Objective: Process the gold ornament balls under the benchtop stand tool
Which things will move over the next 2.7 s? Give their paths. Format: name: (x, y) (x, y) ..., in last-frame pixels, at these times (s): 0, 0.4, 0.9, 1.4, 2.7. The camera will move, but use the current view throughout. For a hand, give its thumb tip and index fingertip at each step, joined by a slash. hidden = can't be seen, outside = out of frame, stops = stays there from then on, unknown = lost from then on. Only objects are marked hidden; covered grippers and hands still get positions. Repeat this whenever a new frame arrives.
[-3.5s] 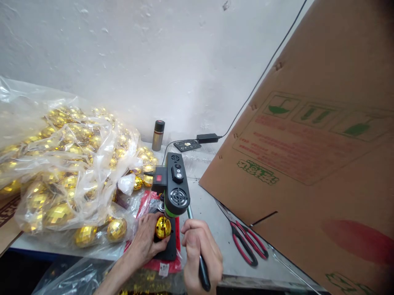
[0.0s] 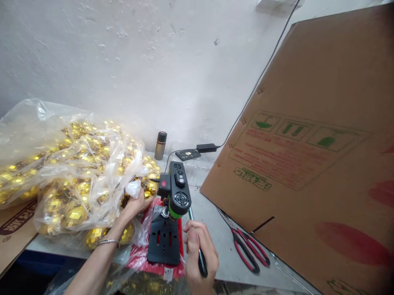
gold faceted ornament ball: (148, 196) (156, 219) (164, 231) (166, 233) (168, 234)
drill press lever with black grip: (201, 257) (209, 242) (207, 249) (200, 260) (198, 264)
right hand: (193, 231)/(184, 245) (197, 215)/(190, 234) (196, 221)/(189, 237) (194, 233)/(184, 247) (194, 238)/(182, 250)

